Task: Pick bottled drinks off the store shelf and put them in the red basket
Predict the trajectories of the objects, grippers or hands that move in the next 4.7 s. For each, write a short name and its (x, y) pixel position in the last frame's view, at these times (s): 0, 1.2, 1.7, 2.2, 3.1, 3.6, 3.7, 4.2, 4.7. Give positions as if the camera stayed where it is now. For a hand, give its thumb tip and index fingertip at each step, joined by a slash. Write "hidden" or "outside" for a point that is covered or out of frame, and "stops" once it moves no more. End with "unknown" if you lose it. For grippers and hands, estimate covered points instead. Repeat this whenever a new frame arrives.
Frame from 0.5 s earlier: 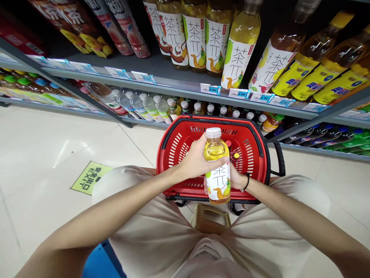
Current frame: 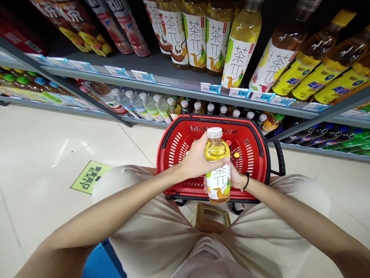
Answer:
yellow tea bottle with white cap and white label: (217, 168) (218, 169) (212, 153) (202, 137) (200, 139) (200, 140) (199, 140) (194, 145) (190, 144)
left hand: (228, 160)/(221, 141) (228, 161)/(221, 141) (214, 126)/(209, 124) (187, 100)/(193, 109) (170, 93)/(184, 105) (162, 91)/(187, 105) (163, 91)/(187, 106) (161, 99)/(176, 110) (155, 93)/(173, 113)
right hand: (217, 151)/(205, 164) (217, 151)/(205, 164) (222, 149)/(202, 161) (224, 146)/(206, 153) (210, 166)/(219, 139) (210, 166)/(222, 141) (210, 166)/(221, 142) (204, 175)/(214, 145) (215, 149)/(198, 155)

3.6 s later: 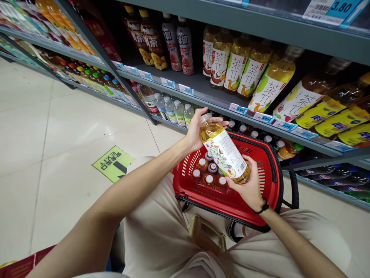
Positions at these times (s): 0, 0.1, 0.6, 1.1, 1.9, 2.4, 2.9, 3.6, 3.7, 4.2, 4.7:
yellow tea bottle with white cap and white label: (224, 151) (223, 150) (219, 154) (216, 152) (215, 155) (214, 153) (218, 154) (222, 151) stops
left hand: (207, 106)/(221, 120) (207, 107)/(221, 121) (205, 112)/(213, 123) (204, 107)/(211, 125) (207, 113)/(217, 128) (204, 110)/(222, 124) (206, 109)/(224, 126) (202, 106)/(225, 121) (203, 107)/(225, 121) (202, 111)/(221, 127) (202, 112)/(220, 127)
right hand: (227, 177)/(242, 157) (226, 177)/(241, 157) (220, 184)/(234, 158) (235, 162)/(217, 164) (231, 165)/(214, 170) (232, 165)/(219, 165) (230, 172)/(230, 162) (226, 174)/(238, 155) (226, 174)/(240, 157) (226, 174)/(243, 157) (226, 173)/(243, 157)

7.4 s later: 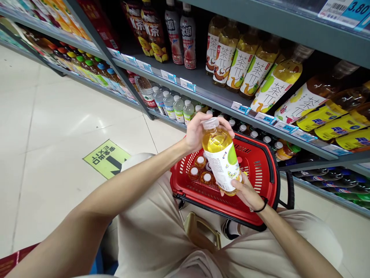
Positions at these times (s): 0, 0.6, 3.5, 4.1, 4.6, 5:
yellow tea bottle with white cap and white label: (222, 158) (224, 161) (238, 188) (234, 186) stops
left hand: (213, 114)/(228, 129) (216, 117)/(232, 129) (235, 190)/(231, 183) (230, 187)/(230, 180) (219, 156)/(213, 153) (208, 133)/(202, 135)
right hand: (231, 181)/(224, 170) (239, 168)/(218, 173) unknown

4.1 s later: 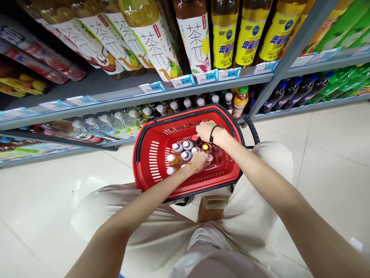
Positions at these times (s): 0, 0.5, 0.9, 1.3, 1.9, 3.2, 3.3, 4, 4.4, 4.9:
yellow tea bottle with white cap and white label: (155, 40) (155, 40) (155, 40) (155, 40) (155, 40) (150, 34) (152, 33) (104, 49) (151, 126) (174, 154)
left hand: (209, 162)/(207, 156) (176, 145)/(171, 146) (151, 131)/(150, 137) (150, 135)/(149, 138) (150, 136)/(149, 140) (166, 42)/(141, 25) (168, 41)/(142, 24) (131, 55)/(95, 43) (151, 129)/(144, 120) (167, 160)/(165, 140)
right hand: (199, 136)/(199, 133) (208, 137)/(202, 133) (207, 140)/(204, 139) (209, 146)/(207, 142) (212, 151)/(212, 147) (204, 151)/(205, 147) (204, 151)/(205, 147) (203, 145)/(202, 145) (185, 123)/(185, 134) (173, 138)/(160, 158)

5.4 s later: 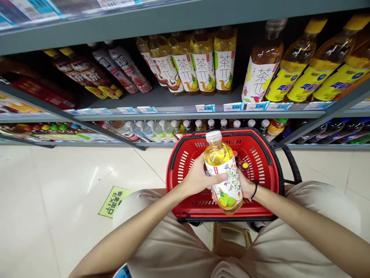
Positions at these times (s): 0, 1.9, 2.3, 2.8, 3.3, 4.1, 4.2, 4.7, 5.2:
yellow tea bottle with white cap and white label: (223, 175) (224, 180) (211, 156) (204, 157) (205, 160) (206, 156) (206, 156) (211, 159) (210, 156)
left hand: (229, 179)/(223, 156) (220, 165)/(212, 147) (189, 134)/(190, 130) (152, 126)/(184, 127) (155, 127)/(182, 126) (161, 127)/(179, 133) (163, 128)/(180, 133) (175, 131)/(185, 134) (175, 130)/(184, 133)
right hand: (226, 161)/(206, 181) (219, 169)/(210, 204) (230, 155)/(212, 166) (215, 182)/(221, 156) (225, 176)/(226, 161) (225, 169)/(223, 163) (230, 160)/(216, 167) (235, 162)/(220, 194) (233, 154)/(219, 171)

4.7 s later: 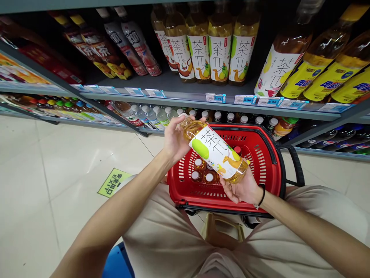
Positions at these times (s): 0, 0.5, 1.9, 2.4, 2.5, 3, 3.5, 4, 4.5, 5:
yellow tea bottle with white cap and white label: (215, 150) (215, 147) (231, 152) (231, 156) stops
left hand: (185, 114)/(194, 119) (184, 114)/(193, 118) (216, 147)/(220, 151) (217, 150)/(218, 154) (217, 150)/(218, 155) (216, 156)/(212, 154) (215, 166)/(213, 164) (213, 164)/(210, 159) (213, 166)/(211, 162) (213, 166)/(211, 163)
right hand: (241, 155)/(222, 185) (240, 146)/(223, 162) unknown

